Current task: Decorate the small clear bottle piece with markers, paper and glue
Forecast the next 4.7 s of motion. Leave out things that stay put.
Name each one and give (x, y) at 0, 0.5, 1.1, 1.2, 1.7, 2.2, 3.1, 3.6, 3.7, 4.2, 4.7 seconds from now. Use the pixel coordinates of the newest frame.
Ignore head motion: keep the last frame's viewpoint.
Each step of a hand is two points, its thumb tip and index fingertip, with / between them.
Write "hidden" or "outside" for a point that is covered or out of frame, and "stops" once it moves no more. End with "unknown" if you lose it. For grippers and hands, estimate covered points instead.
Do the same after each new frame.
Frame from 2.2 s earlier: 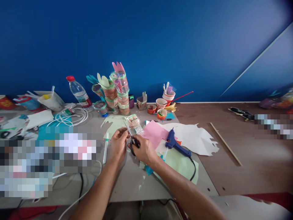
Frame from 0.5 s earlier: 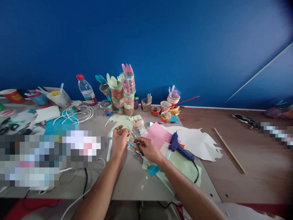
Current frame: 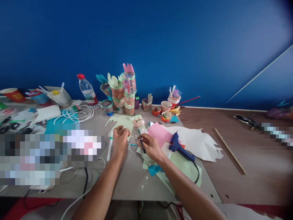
left hand: (128, 129)/(123, 127) (130, 131)/(125, 127) (133, 129)/(131, 132) (135, 130)/(132, 133) (135, 130)/(133, 133) (135, 132)/(131, 134) (133, 134)/(128, 129) (134, 133)/(128, 129) (134, 134)/(128, 130) (134, 134)/(129, 129) (133, 131)/(128, 126)

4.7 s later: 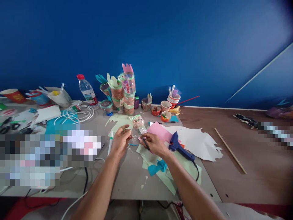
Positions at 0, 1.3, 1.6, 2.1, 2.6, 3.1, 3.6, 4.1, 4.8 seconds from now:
black-handled scissors: (144, 140) (142, 138) (137, 141) (138, 140) (136, 141) (136, 141) (137, 141) (135, 144) (134, 152)
tiny pale green paper piece: (131, 130) (129, 132) (131, 132) (131, 132) (130, 131) (130, 131) (131, 131) (125, 129) (136, 131)
left hand: (133, 131)/(128, 126) (129, 129)/(126, 127) (129, 129)/(126, 126) (130, 129)/(126, 127) (130, 130)/(126, 127) (131, 130)/(125, 127) (132, 129)/(126, 127) (125, 127)/(120, 127) (131, 130)/(127, 128)
right hand: (138, 141)/(139, 141) (140, 141)/(138, 134) (138, 145)/(133, 143) (138, 144)/(133, 139) (137, 146)/(133, 140) (137, 147)/(133, 142) (139, 145)/(134, 141) (137, 149)/(137, 146) (139, 132)/(136, 132)

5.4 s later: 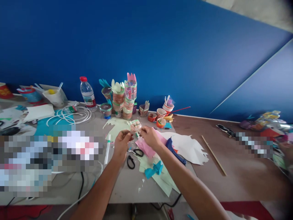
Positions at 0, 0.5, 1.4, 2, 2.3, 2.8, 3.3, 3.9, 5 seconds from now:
blue hot glue gun: (171, 148) (171, 148) (171, 148) (171, 148) (171, 148) (172, 148) (176, 147) (164, 139) (157, 139)
tiny pale green paper piece: (138, 131) (141, 133) (146, 126) hidden hidden hidden hidden hidden hidden
left hand: (133, 133)/(130, 133) (138, 137)/(136, 134) (137, 135)/(132, 131) (136, 134)/(131, 130) (136, 134)/(132, 130) (139, 135)/(135, 131) stops
right hand: (142, 132)/(141, 135) (144, 136)/(143, 138) (148, 126)/(147, 128) (146, 142)/(144, 144) (149, 141)/(147, 141) (174, 156)/(174, 147) (179, 154)/(177, 146) (156, 146)/(153, 145) (148, 145)/(149, 150)

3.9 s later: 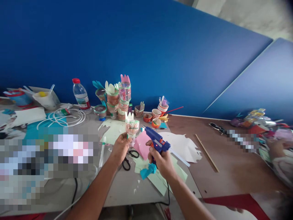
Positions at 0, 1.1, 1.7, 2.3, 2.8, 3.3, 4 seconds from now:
blue hot glue gun: (156, 140) (148, 139) (149, 139) (158, 142) (164, 146) (160, 145) (160, 145)
right hand: (150, 147)/(148, 145) (142, 146)/(144, 151) (141, 146)/(143, 153) (158, 152)/(156, 145) (167, 152)/(167, 146) (153, 142)/(148, 140) (142, 145)/(140, 145)

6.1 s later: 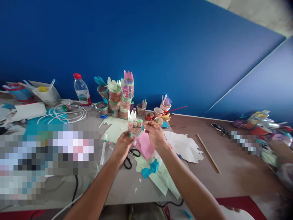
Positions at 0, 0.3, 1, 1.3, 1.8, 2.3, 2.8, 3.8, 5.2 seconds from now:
right hand: (145, 125)/(145, 124) (141, 125)/(142, 124) (141, 125)/(140, 124) (141, 125)/(143, 124) (141, 125)/(145, 125) (147, 124)/(149, 124) (151, 125)/(152, 125) (141, 126)/(141, 124) (178, 117)/(179, 116)

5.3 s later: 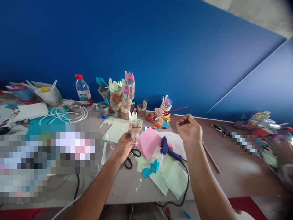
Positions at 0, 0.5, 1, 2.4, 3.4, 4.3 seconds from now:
small clear bottle piece with pale paper petals: (135, 127) (136, 127) (133, 125) (129, 123) (130, 123) (131, 124)
left hand: (136, 136)/(134, 132) (136, 136)/(133, 133) (134, 134)/(131, 130) (131, 132)/(127, 128) (133, 133)/(129, 128) (132, 134)/(130, 129)
right hand: (188, 116)/(189, 116) (155, 129)/(157, 126) (151, 128)/(151, 130) (180, 150)/(178, 146) (160, 129)/(159, 132) (156, 128)/(155, 128)

